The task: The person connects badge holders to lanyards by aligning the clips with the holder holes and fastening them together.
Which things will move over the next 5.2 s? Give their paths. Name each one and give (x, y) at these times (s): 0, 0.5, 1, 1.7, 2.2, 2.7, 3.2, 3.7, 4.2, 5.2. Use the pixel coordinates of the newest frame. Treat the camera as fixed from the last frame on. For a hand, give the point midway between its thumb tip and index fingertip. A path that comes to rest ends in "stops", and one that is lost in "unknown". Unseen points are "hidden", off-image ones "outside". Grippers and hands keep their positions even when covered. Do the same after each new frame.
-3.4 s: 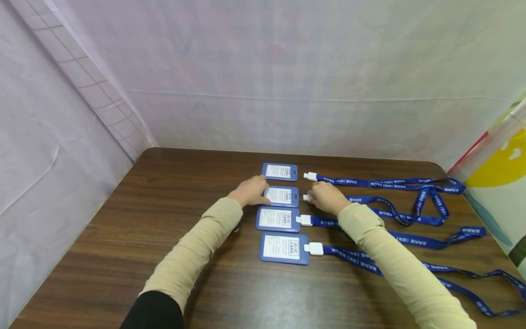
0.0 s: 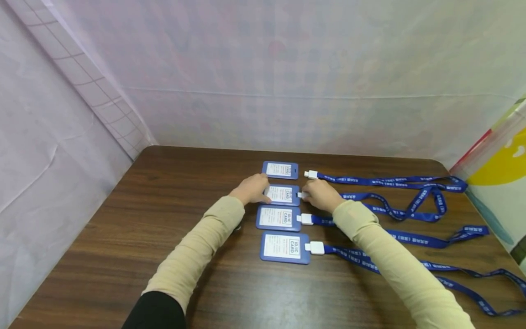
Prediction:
left hand: (266, 199) (265, 200) (265, 200) (265, 200) (265, 200) (265, 199) (266, 199) (266, 198) (269, 186) (272, 167)
right hand: (303, 197) (303, 198) (304, 198) (304, 197) (304, 198) (304, 197) (302, 197) (303, 198) (303, 189) (307, 174)

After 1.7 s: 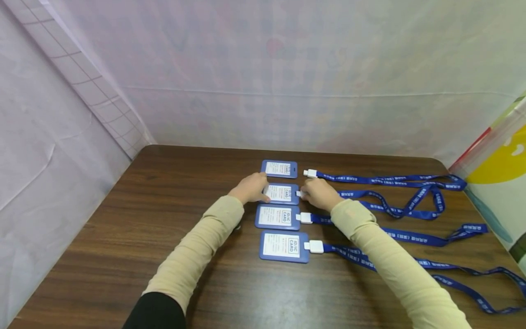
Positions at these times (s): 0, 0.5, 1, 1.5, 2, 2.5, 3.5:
left hand: (264, 199) (264, 199) (264, 199) (265, 198) (265, 198) (268, 185) (271, 166)
right hand: (303, 197) (304, 197) (303, 196) (301, 196) (302, 197) (302, 188) (307, 173)

